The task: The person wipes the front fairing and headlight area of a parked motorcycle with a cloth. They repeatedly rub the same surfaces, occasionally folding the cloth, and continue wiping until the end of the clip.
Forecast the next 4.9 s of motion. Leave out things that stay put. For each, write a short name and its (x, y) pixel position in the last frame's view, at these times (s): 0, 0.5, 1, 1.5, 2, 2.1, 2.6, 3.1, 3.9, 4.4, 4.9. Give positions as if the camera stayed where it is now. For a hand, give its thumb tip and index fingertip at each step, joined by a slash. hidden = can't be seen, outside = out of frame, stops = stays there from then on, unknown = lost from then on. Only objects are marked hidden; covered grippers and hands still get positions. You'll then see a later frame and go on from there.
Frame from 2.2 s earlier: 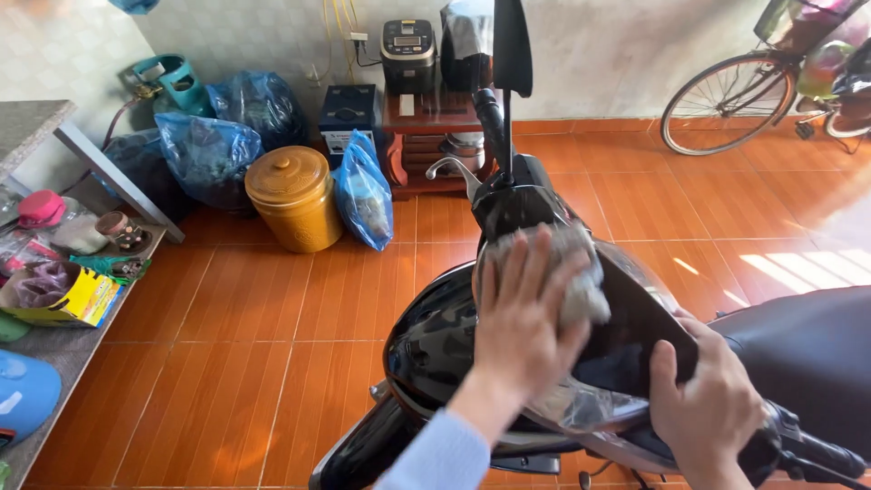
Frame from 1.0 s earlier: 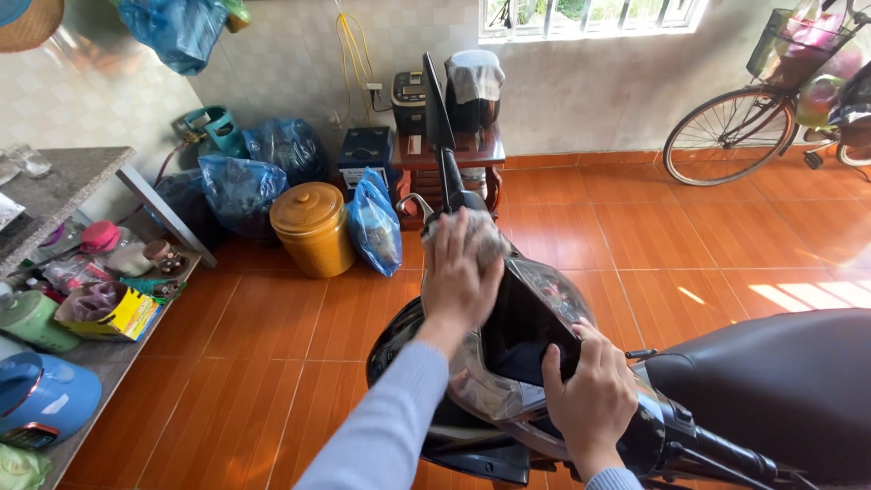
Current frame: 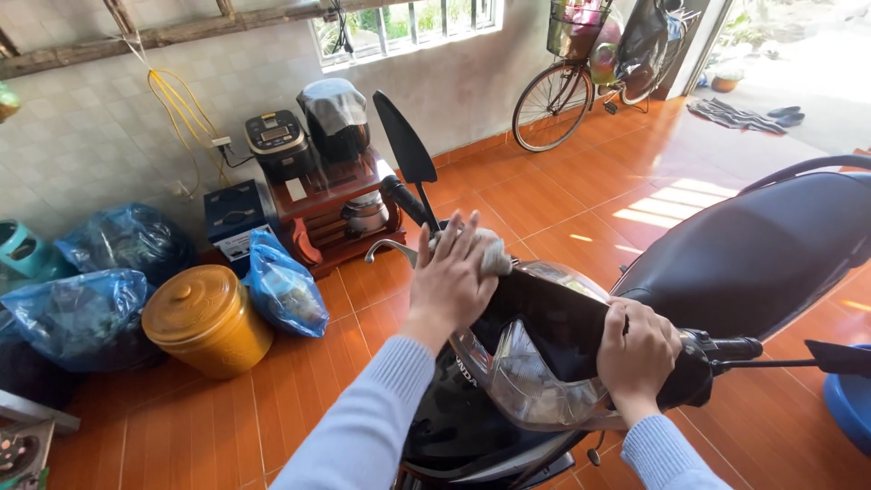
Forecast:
grey cleaning cloth: (476, 255) (489, 265) (491, 253) (498, 257) (500, 257) (501, 254) (500, 264) (498, 272) (498, 264) (492, 288) (487, 299)
left hand: (494, 275)/(491, 237) (511, 291)/(505, 246) (525, 270)/(503, 249) (528, 275)/(511, 248) (532, 277)/(513, 249) (532, 276)/(515, 246) (530, 288)/(515, 252) (531, 299)/(513, 258) (532, 286)/(511, 250) (516, 325)/(512, 273) (515, 334)/(508, 283)
right hand: (615, 299)/(613, 313) (607, 317)/(609, 307) (574, 381)/(593, 288) (588, 385)/(601, 290) (592, 387)/(608, 291) (591, 382)/(610, 289) (585, 392)/(617, 298) (571, 389)/(619, 304) (575, 388)/(625, 295) (574, 384)/(622, 296) (575, 387)/(619, 301)

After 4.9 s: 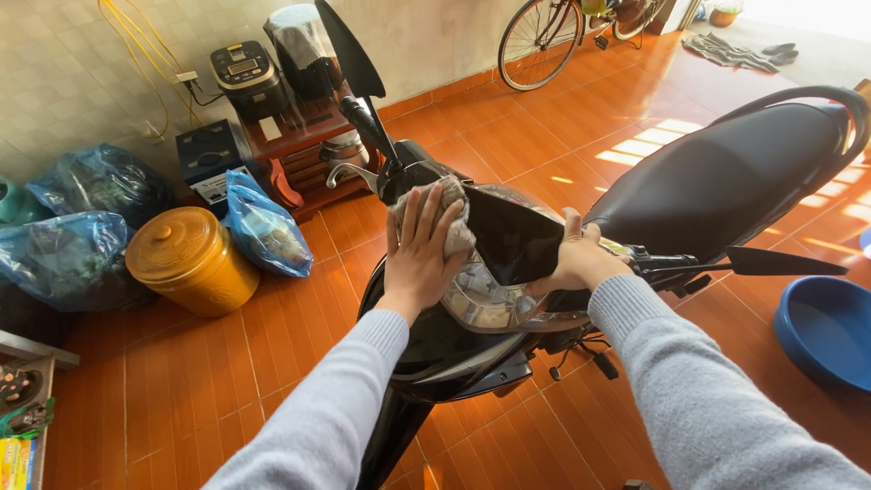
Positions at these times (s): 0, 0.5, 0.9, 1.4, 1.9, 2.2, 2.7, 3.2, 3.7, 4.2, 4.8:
grey cleaning cloth: (437, 219) (437, 207) (432, 208) (440, 205) (420, 186) (428, 214) (448, 186) (437, 212) (432, 234) (431, 200) (493, 215)
left hand: (466, 252)/(458, 201) (468, 236)/(456, 187) (462, 244)/(450, 193) (469, 234)/(463, 190) (450, 197)/(434, 169) (457, 236)/(444, 197) (479, 201)/(471, 176) (471, 237)/(460, 193) (462, 269)/(454, 225) (459, 218)/(450, 179) (524, 238)/(522, 195)
right hand: (525, 297)/(568, 213) (525, 299)/(564, 216) (519, 301)/(553, 227) (526, 304)/(559, 232) (545, 246)/(547, 236) (546, 249)/(553, 237) (576, 258)/(576, 242) (570, 252)/(569, 237) (567, 250)/(567, 235) (565, 254)/(566, 238) (560, 257)/(563, 240)

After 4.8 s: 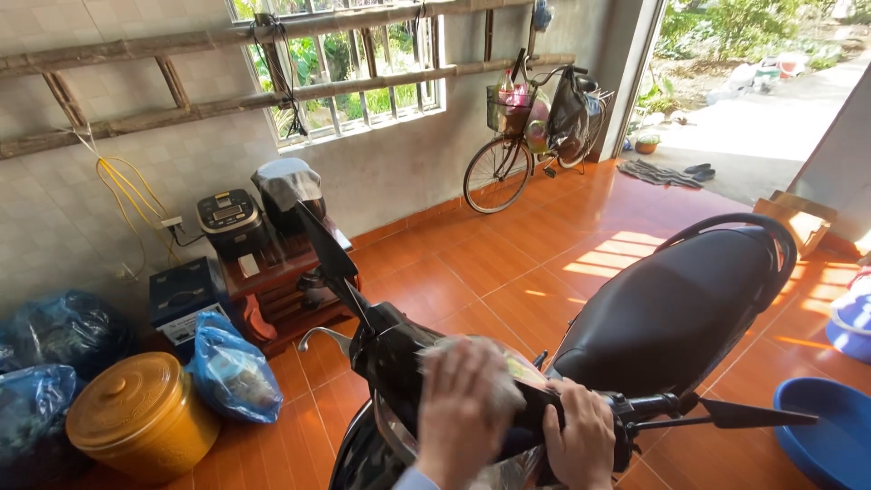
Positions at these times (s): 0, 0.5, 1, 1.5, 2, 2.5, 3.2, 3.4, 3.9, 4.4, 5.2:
grey cleaning cloth: (474, 376) (488, 419) (480, 426) (498, 395) (578, 387) (585, 406) (591, 411) (601, 417) (603, 432) (593, 407) (595, 407)
left hand: (507, 399)/(500, 355) (514, 465)/(526, 415) (482, 470)/(516, 426) (521, 449)/(550, 393) (457, 368)/(451, 347) stops
right hand: (547, 407)/(548, 386) (549, 404)/(550, 381) (559, 397)/(540, 372) (503, 396)/(520, 352) (559, 404)/(581, 362) (570, 394)/(586, 372) (569, 413)/(590, 383) (571, 424)/(593, 393) (564, 443)/(600, 411) (580, 409)/(577, 383) (579, 397)/(582, 375)

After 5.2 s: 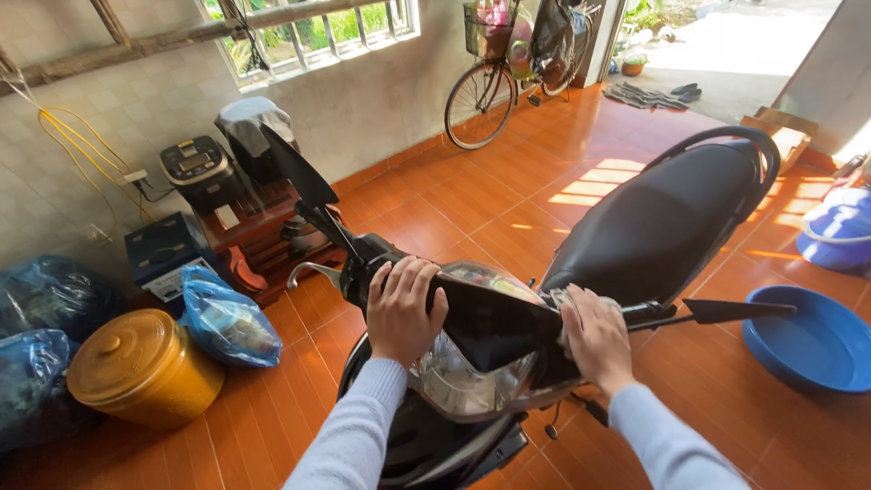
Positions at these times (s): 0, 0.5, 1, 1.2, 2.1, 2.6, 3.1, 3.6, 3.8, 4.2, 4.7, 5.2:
grey cleaning cloth: (580, 316) (581, 318) (592, 336) (588, 327) (581, 320) (568, 315) (589, 326) (588, 319) (593, 328) (588, 318) (590, 323) (579, 361)
right hand: (565, 306)/(567, 289) (561, 314)/(578, 290) (550, 356)/(587, 316) (569, 328)/(585, 296) (567, 311)/(577, 291) (571, 299)/(553, 298) (580, 332)/(575, 301) (574, 324)/(584, 295) (562, 347)/(587, 314) (575, 319)/(586, 294) (549, 335)/(582, 299) (546, 394)/(576, 351)

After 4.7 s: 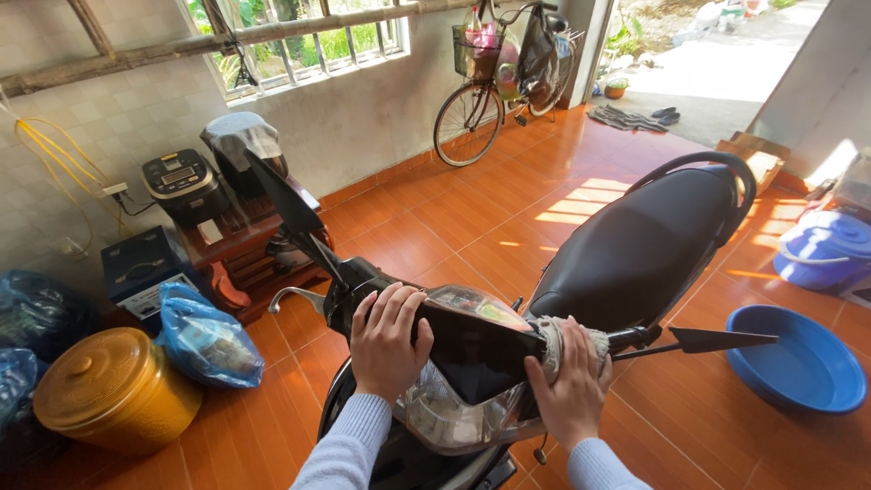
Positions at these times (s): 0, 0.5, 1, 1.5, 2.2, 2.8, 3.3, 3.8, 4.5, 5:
grey cleaning cloth: (570, 347) (560, 386) (569, 367) (581, 341) (569, 344) (587, 362) (579, 375) (582, 357) (584, 343) (498, 330)
right hand: (529, 360)/(563, 323) (526, 420)/(556, 376) (543, 390)/(572, 347) (580, 352)/(565, 318) (567, 351)/(546, 322) (565, 397)/(575, 350) (546, 398)/(573, 360) (557, 374)/(577, 334) (565, 352)/(583, 323) (464, 362)/(462, 315)

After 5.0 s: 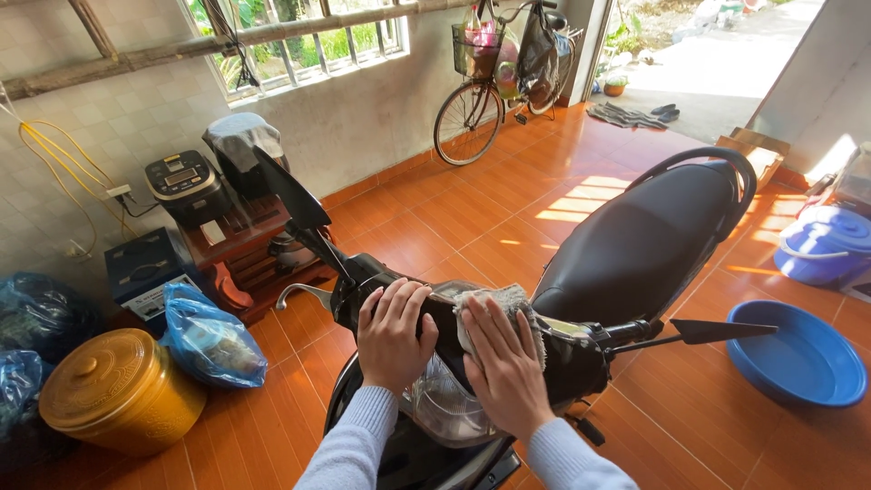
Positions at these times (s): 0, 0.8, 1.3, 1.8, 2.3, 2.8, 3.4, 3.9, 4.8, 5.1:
grey cleaning cloth: (499, 324) (468, 325) (458, 323) (463, 336) (459, 335) (489, 351) (451, 362) (465, 370) (507, 361) (460, 326)
left hand: (428, 314)/(427, 290) (426, 315)/(426, 292) (433, 318)/(427, 291) (421, 313)/(427, 290) (486, 396)/(492, 310) (516, 371)/(542, 343) (483, 413)/(502, 359) (496, 404)/(517, 355) (564, 420)/(552, 340) (505, 343)/(499, 297)
right hand: (466, 356)/(464, 309) (455, 362)/(476, 294) (442, 349)/(447, 298) (448, 390)/(457, 302) (518, 406)/(545, 321) (517, 406)/(549, 322) (509, 411)/(547, 324) (510, 409)/(545, 325) (518, 403)/(549, 324) (508, 404)/(545, 322)

